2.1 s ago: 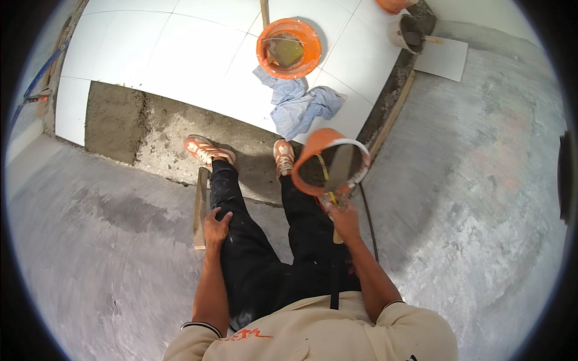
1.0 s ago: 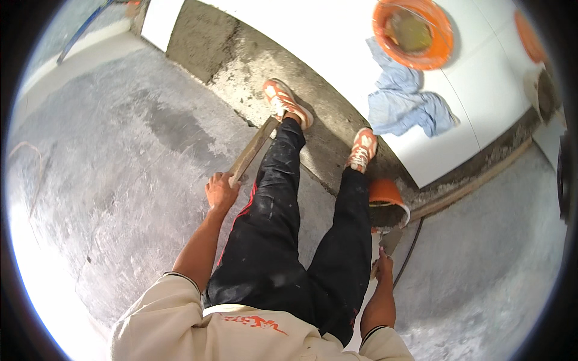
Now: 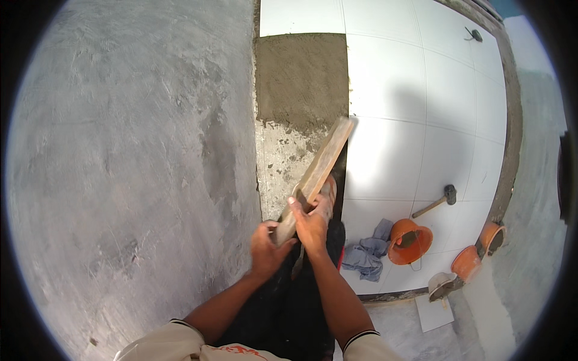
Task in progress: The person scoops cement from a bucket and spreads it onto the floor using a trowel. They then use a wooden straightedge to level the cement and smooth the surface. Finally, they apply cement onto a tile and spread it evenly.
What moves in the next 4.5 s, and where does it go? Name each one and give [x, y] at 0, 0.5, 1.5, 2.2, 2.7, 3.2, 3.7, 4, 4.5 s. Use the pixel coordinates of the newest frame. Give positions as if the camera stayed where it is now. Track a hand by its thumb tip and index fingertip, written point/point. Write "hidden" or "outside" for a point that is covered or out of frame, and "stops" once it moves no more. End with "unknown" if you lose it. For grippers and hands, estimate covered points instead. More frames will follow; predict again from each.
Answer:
wooden straightedge: [313, 179] [326, 50] [307, 48] [309, 44] [305, 43] [305, 44] [311, 71] [309, 51] [311, 73]
left hand: [294, 240]/[273, 222] [274, 87]/[272, 83] [261, 54]/[261, 48] [260, 51]/[261, 45] [260, 52]/[262, 47] [258, 50]/[259, 44] [262, 72]/[264, 67] [258, 60]/[260, 53] [261, 74]/[265, 68]
right hand: [295, 203]/[314, 192] [356, 69]/[353, 57] [355, 55]/[351, 46] [353, 48]/[351, 42] [353, 46]/[351, 39] [352, 48]/[349, 41] [356, 78]/[354, 72] [352, 55]/[350, 50] [357, 81]/[356, 73]

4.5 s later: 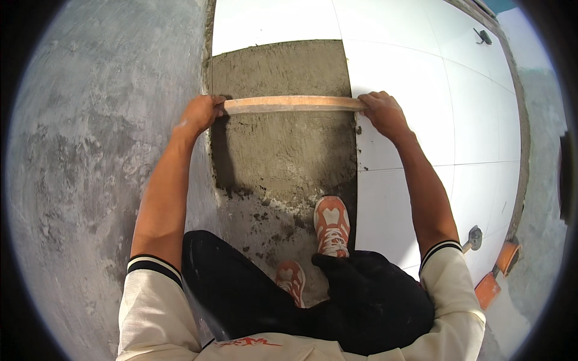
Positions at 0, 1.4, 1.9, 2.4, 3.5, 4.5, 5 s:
wooden straightedge: [294, 104] [296, 157] [292, 127] [284, 98] [283, 106] [229, 34] [240, 58]
left hand: [218, 113]/[223, 102] [222, 157]/[225, 148] [216, 146]/[220, 133] [214, 109]/[218, 100] [226, 141]/[223, 127] [204, 101]/[197, 88] [220, 105]/[215, 88]
right hand: [364, 111]/[362, 99] [367, 166]/[365, 155] [363, 130]/[360, 118] [361, 108]/[357, 96] [377, 162]/[392, 145] outside outside

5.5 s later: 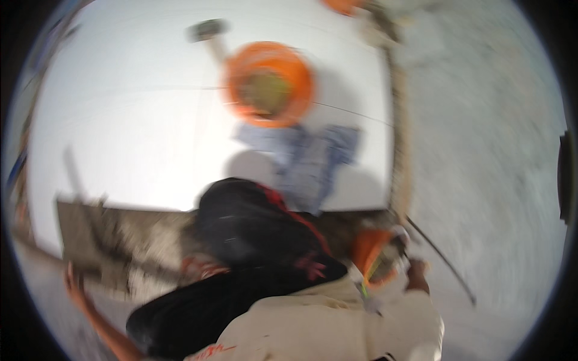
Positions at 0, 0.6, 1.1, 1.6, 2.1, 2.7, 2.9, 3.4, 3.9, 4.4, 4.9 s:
wooden straightedge: [50, 260] [46, 236] [52, 253] [57, 269] [68, 300] [91, 286] [107, 298] [125, 306] [129, 306] [129, 305] [114, 292]
wood-handled trowel: [401, 249] hidden hidden hidden [326, 135] [130, 168] [125, 204] [92, 204] [84, 214] [78, 213] [121, 220]
left hand: [79, 273]/[78, 264] [64, 243]/[61, 242] [76, 259]/[73, 257] [81, 267]/[79, 268] [93, 299]/[92, 298] [125, 291]/[123, 293] [137, 295]/[136, 299] [151, 298]/[150, 300] [156, 301]/[153, 302] [157, 298]/[154, 300] [143, 296]/[142, 297]
right hand: [416, 266]/[419, 256] [351, 227]/[357, 216] [350, 228]/[356, 219] [346, 225]/[352, 217] [333, 185]/[334, 170] [134, 179]/[144, 177] [128, 207]/[137, 203] [94, 206]/[95, 196] [80, 209]/[82, 195] [76, 212]/[81, 201] [125, 214]/[121, 204]

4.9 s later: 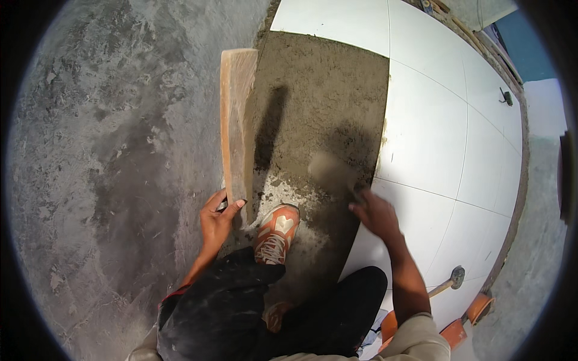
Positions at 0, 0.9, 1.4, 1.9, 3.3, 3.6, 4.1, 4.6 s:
wooden straightedge: [238, 134] [226, 136] [230, 142] [242, 146] [251, 146] [254, 148] [247, 148] [243, 148]
wood-handled trowel: [335, 173] [347, 187] [367, 110] [378, 61] [308, 37] [298, 43] [358, 56] [396, 72]
left hand: [240, 202]/[234, 190] [237, 200]/[231, 188] [239, 206]/[233, 194] [240, 210]/[237, 197] [245, 211]/[241, 198] stops
right hand: [351, 207]/[360, 196] [346, 217]/[354, 210] [379, 136]/[384, 133] [365, 79]/[373, 79] [326, 47]/[335, 46] [320, 38]/[326, 35] [380, 51]/[385, 49] [418, 75]/[421, 76]

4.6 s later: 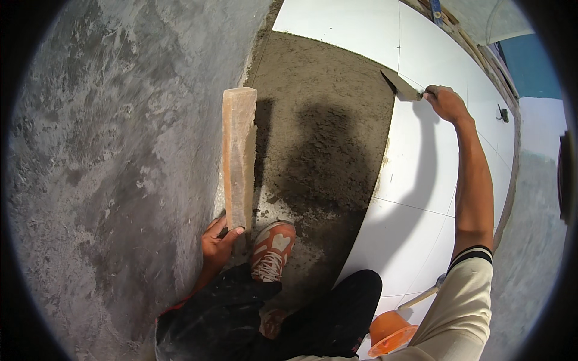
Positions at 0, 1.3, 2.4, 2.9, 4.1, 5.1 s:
wooden straightedge: [239, 162] [246, 164] [218, 163] [210, 152] [203, 177] [203, 192]
wood-handled trowel: [404, 88] [304, 68] [322, 100] [296, 150] [322, 171] [267, 180]
left hand: [240, 230]/[238, 216] [241, 232]/[236, 217] [233, 228]/[229, 214] [233, 219]/[227, 207] [230, 237]/[222, 226] [228, 253]/[222, 241]
right hand: [427, 94]/[428, 94] [323, 79]/[333, 79] [352, 128]/[352, 115] [329, 170]/[328, 157] [324, 198]/[333, 195] [297, 189]/[304, 182]

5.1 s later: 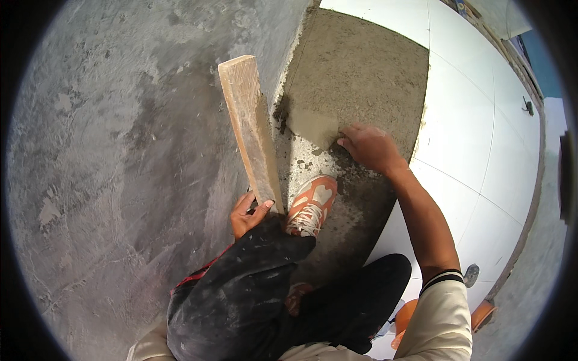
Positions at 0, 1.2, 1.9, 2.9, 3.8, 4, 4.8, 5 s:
wooden straightedge: [251, 135] [248, 126] [248, 122] stops
wood-handled trowel: [316, 129] [369, 100] [398, 156] [383, 168] [392, 173] [379, 183] [398, 165] [403, 166]
left hand: [268, 201]/[262, 189] [270, 193]/[263, 183] [270, 186]/[263, 176] [268, 181]/[261, 169] [268, 180]/[261, 168] [267, 180]/[260, 168] [271, 181]/[265, 169] [271, 182]/[265, 170]
right hand: [344, 139]/[351, 134] [376, 132]/[379, 121] [380, 180]/[390, 176] [369, 198]/[378, 193] [386, 196]/[391, 193] [378, 208]/[383, 203] [388, 199]/[394, 196] [390, 193]/[396, 193]

